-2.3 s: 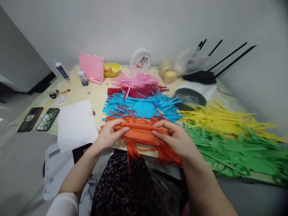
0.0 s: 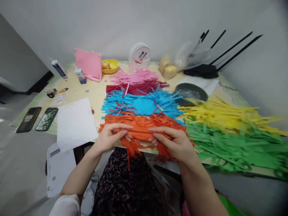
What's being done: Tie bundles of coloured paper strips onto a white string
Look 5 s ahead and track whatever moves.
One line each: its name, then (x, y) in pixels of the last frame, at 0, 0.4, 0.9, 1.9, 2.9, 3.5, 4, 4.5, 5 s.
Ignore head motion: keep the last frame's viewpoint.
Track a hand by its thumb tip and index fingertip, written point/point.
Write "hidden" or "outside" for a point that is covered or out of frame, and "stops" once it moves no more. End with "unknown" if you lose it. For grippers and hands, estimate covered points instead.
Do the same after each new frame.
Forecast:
orange fringed paper bundle: (140, 134) (139, 137) (139, 135) (136, 138) (139, 111) (136, 97) (138, 97) (142, 99) (134, 118)
left hand: (129, 132)/(133, 130) (129, 133)/(128, 134) (130, 131)/(130, 131) (134, 134)/(134, 136) (135, 110)/(141, 107) (130, 88)/(130, 91) (137, 92)/(137, 94) (146, 98)/(148, 100) (138, 116)/(139, 117)
right hand: (152, 135)/(147, 133) (151, 137)/(147, 137) (150, 133)/(147, 131) (148, 142)/(139, 136) (140, 114)/(136, 112) (181, 78)/(179, 80) (177, 89)/(180, 87) (157, 98)/(156, 98) (144, 115)/(141, 116)

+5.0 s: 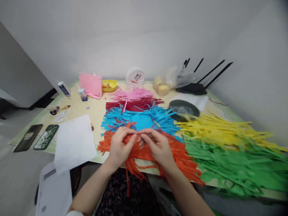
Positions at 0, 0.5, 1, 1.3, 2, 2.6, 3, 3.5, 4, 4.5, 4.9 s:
orange fringed paper bundle: (132, 138) (133, 142) (133, 144) (132, 145) (129, 145) (83, 110) (88, 107) stops
orange fringed paper bundle: hidden hidden hidden hidden hidden hidden (142, 144) (146, 148) (116, 124) (111, 138) (126, 150)
left hand: (136, 135)/(137, 136) (135, 141)/(134, 142) (131, 143)/(131, 142) (132, 143)/(133, 141) (118, 138)/(118, 138) (100, 96)/(98, 101) (136, 144)/(137, 144) (141, 148)/(140, 150) (96, 121)/(96, 121) (113, 135)/(115, 135) (119, 147)/(123, 147)
right hand: (141, 135)/(139, 135) (138, 141)/(137, 140) (137, 141)/(136, 141) (136, 142)/(135, 141) (137, 140)/(136, 140) (148, 157)/(146, 153) (151, 155)/(146, 155) (151, 152)/(149, 152) (147, 152)/(143, 143) (138, 159)/(140, 142) (136, 145)/(131, 144)

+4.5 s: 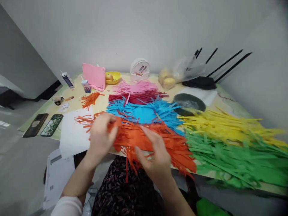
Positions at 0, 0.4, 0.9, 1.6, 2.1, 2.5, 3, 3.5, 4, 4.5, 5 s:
orange fringed paper bundle: (112, 125) (127, 137) (135, 136) (134, 150) (132, 148) (140, 146) (141, 135) (142, 135) (141, 137) (141, 136) (141, 139)
left hand: (114, 123)/(117, 123) (120, 135)/(123, 135) (123, 130)/(127, 127) (111, 142)/(120, 145) (115, 147)/(127, 144) (135, 141)/(123, 142) (134, 129)/(128, 131) (128, 134)/(130, 139) (132, 136)/(132, 133) (129, 134)/(133, 134) (132, 136)/(132, 135)
right hand: (137, 146)/(141, 130) (137, 134)/(131, 133) (141, 129)/(140, 131) (157, 151)/(145, 150) (140, 141)/(142, 145) (146, 140)/(158, 144) (152, 131)/(156, 135) (157, 141)/(152, 144) (150, 138)/(149, 137) (153, 140)/(148, 138) (151, 140)/(148, 140)

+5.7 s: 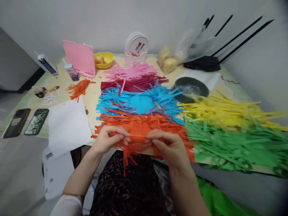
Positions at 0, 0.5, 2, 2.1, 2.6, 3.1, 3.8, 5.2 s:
orange fringed paper bundle: (138, 139) (134, 146) (133, 94) (135, 92) (131, 92) (131, 108) (125, 119) (130, 122)
left hand: (125, 136)/(129, 137) (132, 142)/(133, 143) (121, 91)/(124, 92) (125, 92)/(126, 93) (128, 94)/(129, 96) (132, 109)/(133, 110) (130, 117)/(132, 119) (135, 122)/(135, 119)
right hand: (151, 139)/(146, 140) (147, 153)/(135, 151) (183, 85)/(186, 83) (181, 89)/(184, 87) (192, 80)/(189, 81) (138, 110)/(136, 110) (134, 116)/(133, 116) (138, 119)/(137, 120)

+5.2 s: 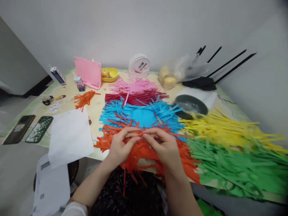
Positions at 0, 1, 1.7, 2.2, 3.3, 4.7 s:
orange fringed paper bundle: (139, 139) (64, 125) (71, 123) stops
blue fringed paper bundle: (143, 116) (143, 116) (143, 116) (145, 116) (62, 77) (145, 128)
left hand: (140, 137)/(141, 133) (78, 118)/(81, 119) (140, 125)/(140, 125) (145, 120)/(141, 117) (42, 68)/(40, 70) (121, 128)/(132, 131)
right hand: (144, 135)/(142, 135) (153, 127)/(151, 125) (151, 125)/(151, 126) (150, 117)/(151, 118) unknown

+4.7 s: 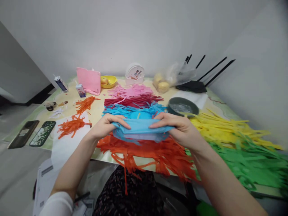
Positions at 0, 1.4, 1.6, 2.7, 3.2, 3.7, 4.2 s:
left hand: (119, 127)/(129, 129) (137, 132)/(125, 136) (132, 126)/(133, 128) (137, 124)/(136, 124) (135, 126)/(135, 126) (132, 127)/(136, 128) (135, 128)/(133, 127)
right hand: (163, 128)/(149, 130) (149, 131)/(154, 132) (153, 127)/(152, 128) (157, 129)/(155, 129) (155, 128)/(153, 129) (155, 129)/(150, 130) (152, 129)/(151, 129)

